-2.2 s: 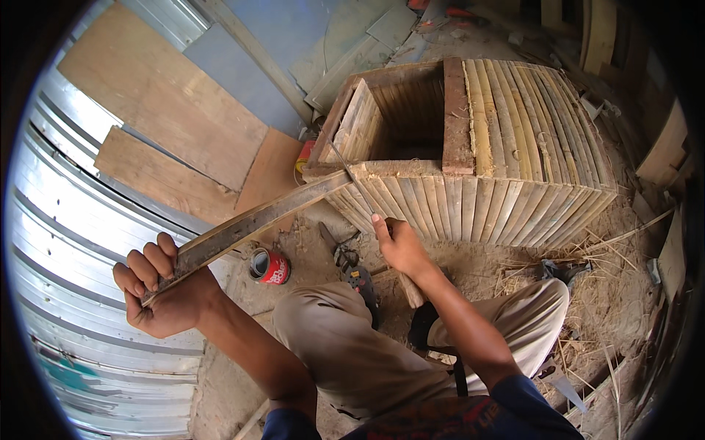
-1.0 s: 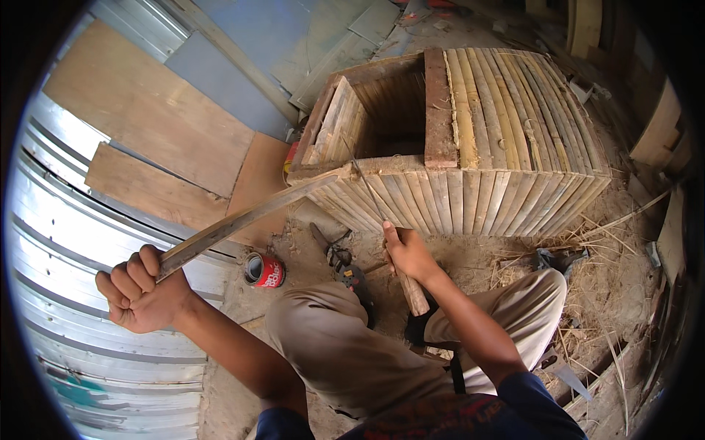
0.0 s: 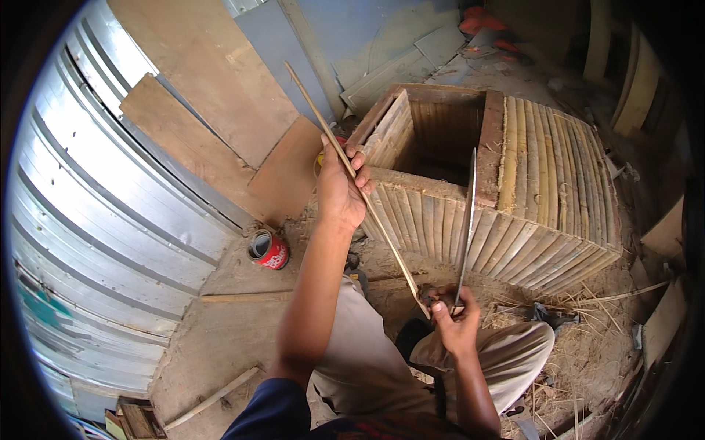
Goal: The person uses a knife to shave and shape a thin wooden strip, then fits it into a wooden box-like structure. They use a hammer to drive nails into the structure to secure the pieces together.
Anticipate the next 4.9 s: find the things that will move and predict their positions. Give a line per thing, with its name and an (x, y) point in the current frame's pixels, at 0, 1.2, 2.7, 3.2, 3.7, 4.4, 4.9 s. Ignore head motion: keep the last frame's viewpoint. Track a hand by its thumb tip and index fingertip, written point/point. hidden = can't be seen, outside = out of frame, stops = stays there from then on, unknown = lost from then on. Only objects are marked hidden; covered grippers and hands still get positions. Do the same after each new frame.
thin bamboo strip: (358, 189) (526, 254) (288, 164) (270, 183) (271, 191) (274, 184) (283, 191)
long knife with wooden handle: (467, 236) (554, 265) (375, 221) (259, 202) (241, 222) (386, 234) (211, 249)
left hand: (323, 137)/(348, 154) (444, 309)/(463, 281) (109, 159)/(132, 166) (109, 227)/(126, 220) (110, 231)/(125, 225) (109, 216)/(124, 201) (107, 234)/(106, 215)
right hand: (432, 300)/(440, 294) (508, 262)/(512, 256) (372, 267)/(363, 274) (296, 267)/(300, 265) (309, 269)/(314, 270) (395, 247)/(392, 271) (286, 314)/(295, 303)

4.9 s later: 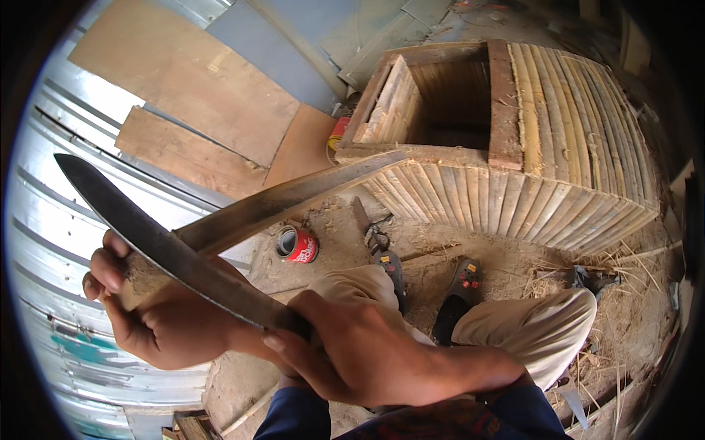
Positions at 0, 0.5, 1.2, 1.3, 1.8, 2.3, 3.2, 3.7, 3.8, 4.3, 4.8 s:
thin bamboo strip: (270, 203) (241, 225) (257, 212) (273, 211) (285, 197) (282, 199) (230, 225) (230, 224) (241, 221) (248, 206) (278, 148)
long knife with wooden handle: (209, 280) (292, 221) (396, 186) (389, 196) (407, 199) (409, 198) (240, 259) (313, 202) (257, 257) (420, 214) (476, 251)
left hand: (105, 295)/(99, 279) (117, 311)/(102, 297) (108, 308)/(103, 283) (111, 311)/(112, 285) (108, 288)/(123, 282) (115, 284)/(135, 285) (110, 304)/(78, 216) (114, 301)/(81, 226) (113, 307)/(79, 222) (144, 293)/(144, 201) (239, 148)/(254, 134)
right hand: (297, 335)/(308, 318) (332, 292)/(336, 294) (395, 205)/(398, 246) (396, 214)/(402, 248) (411, 218)/(413, 244) (426, 211)/(424, 241) (303, 333)/(317, 317) (342, 284)/(352, 283) (326, 314)/(332, 303) (431, 257)/(433, 260) (490, 269)/(503, 262)

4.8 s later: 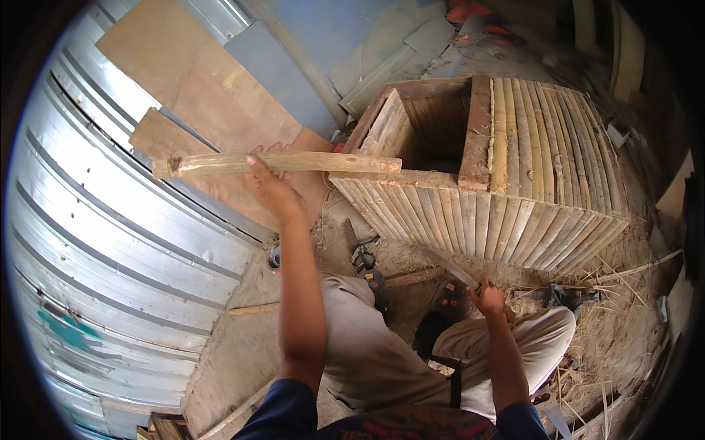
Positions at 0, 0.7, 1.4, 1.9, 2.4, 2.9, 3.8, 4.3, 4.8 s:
thin bamboo strip: (281, 162) (422, 196) (424, 162) (455, 129) (459, 132) stops
long knife with wooden handle: (457, 273) (470, 284) stops
left hand: (250, 158)/(262, 148) (412, 154)/(425, 164) (436, 163)/(438, 168) (458, 134)/(459, 139) (465, 138)/(465, 141) (464, 138)/(465, 145) (467, 139)/(465, 147) (466, 141)/(467, 150) (439, 128)/(436, 130)
right hand: (468, 289)/(482, 283) (495, 271)/(485, 276) (461, 194)/(467, 198) (507, 148)/(527, 139) (507, 149)/(525, 139) (510, 152)/(526, 140) (507, 150)/(525, 137) (508, 154)/(526, 141) (510, 146)/(526, 137)

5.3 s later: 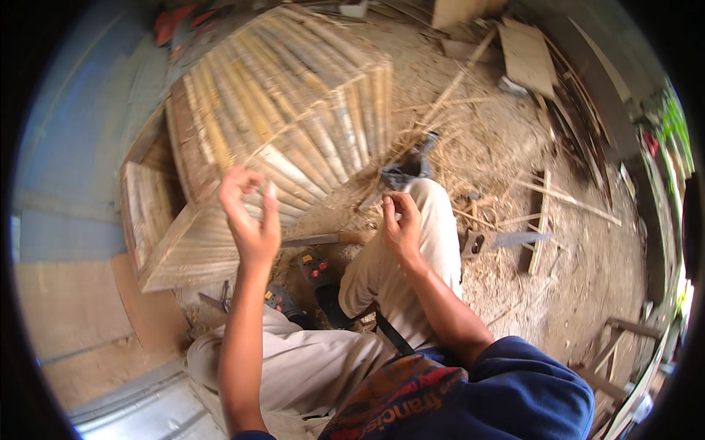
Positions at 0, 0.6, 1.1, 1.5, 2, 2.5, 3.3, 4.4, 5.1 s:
black plastic bag of nails: (408, 168) (414, 167) (435, 181) (435, 180) (429, 177) (416, 181) (412, 185) (440, 185) (440, 185)
left hand: (268, 188)/(242, 169) (419, 192)/(414, 182) (441, 193)/(424, 179) (417, 183)/(414, 179) (410, 174)/(406, 168) (412, 175)/(405, 171) (400, 168)/(401, 170) (427, 183)/(413, 172) (441, 196)/(435, 195)
right hand: (384, 195)/(384, 191) (413, 179)/(434, 170) (435, 226)/(437, 221) (469, 211)/(470, 207) (431, 207)/(453, 186) (411, 194)/(411, 190) (406, 200)/(405, 196) (446, 204)/(445, 203) (450, 228)/(457, 222)

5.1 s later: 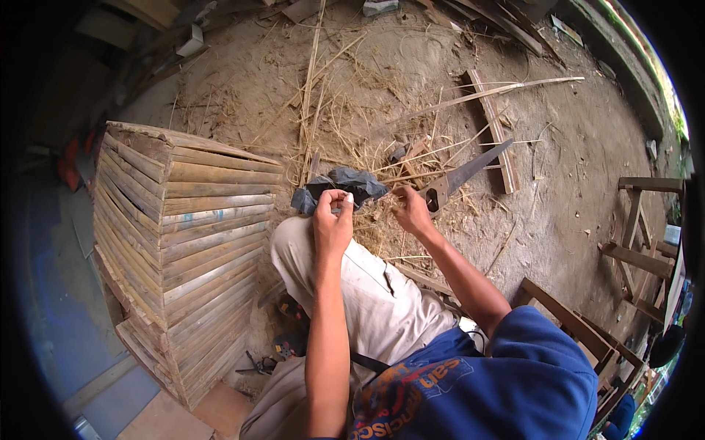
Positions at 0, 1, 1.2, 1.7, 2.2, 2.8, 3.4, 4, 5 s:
claw hammer with wooden handle: (409, 168) (431, 156) (446, 147) (436, 202) (292, 309) (300, 323) (306, 317) (304, 311) (167, 362)
small metal nails: (345, 199) (345, 192) (356, 191) (328, 214) (247, 367) (170, 374) (158, 341) (159, 339) (163, 339)
left hand: (349, 196)/(344, 197) (348, 194)/(345, 182) (356, 193)/(353, 183) (330, 219)/(331, 207) (243, 370)/(242, 365) (172, 374)/(166, 368) (160, 344)/(159, 339) (162, 341)/(162, 335) (167, 342)/(163, 340)
right hand: (391, 205)/(396, 193) (425, 158)/(431, 149) (435, 142)/(440, 133) (420, 196)/(423, 197) (296, 308)/(309, 312) (311, 324)/(324, 320) (317, 318)/(329, 315) (317, 314)/(329, 310) (181, 369)/(186, 352)

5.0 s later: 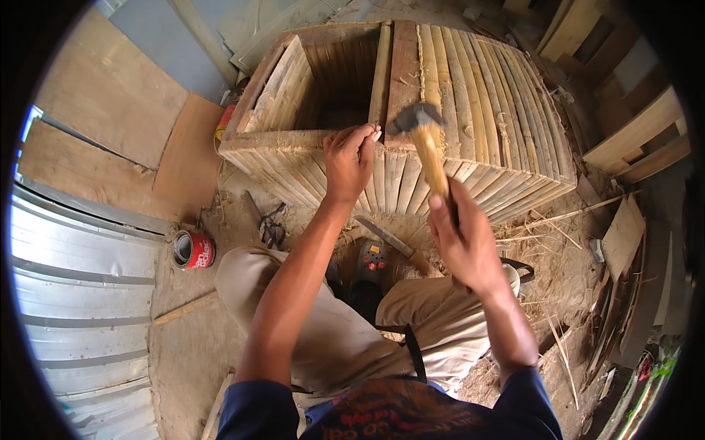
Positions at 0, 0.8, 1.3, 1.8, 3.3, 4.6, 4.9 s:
claw hammer with wooden handle: (434, 170) (411, 133) (411, 124) (417, 115) (437, 146) (435, 107) (430, 118)
left hand: (373, 135)/(375, 130) (371, 138)/(374, 132) (373, 141)/(376, 136) (372, 141)/(375, 134) (386, 87)/(374, 109) (388, 94)/(378, 115) (391, 95)/(378, 113)
right hand: (438, 196)/(433, 193) (423, 150)/(430, 153) (425, 147)/(432, 154) (424, 144)/(435, 159) (437, 170)/(443, 178) (439, 138)/(446, 165) (432, 152)/(441, 165)

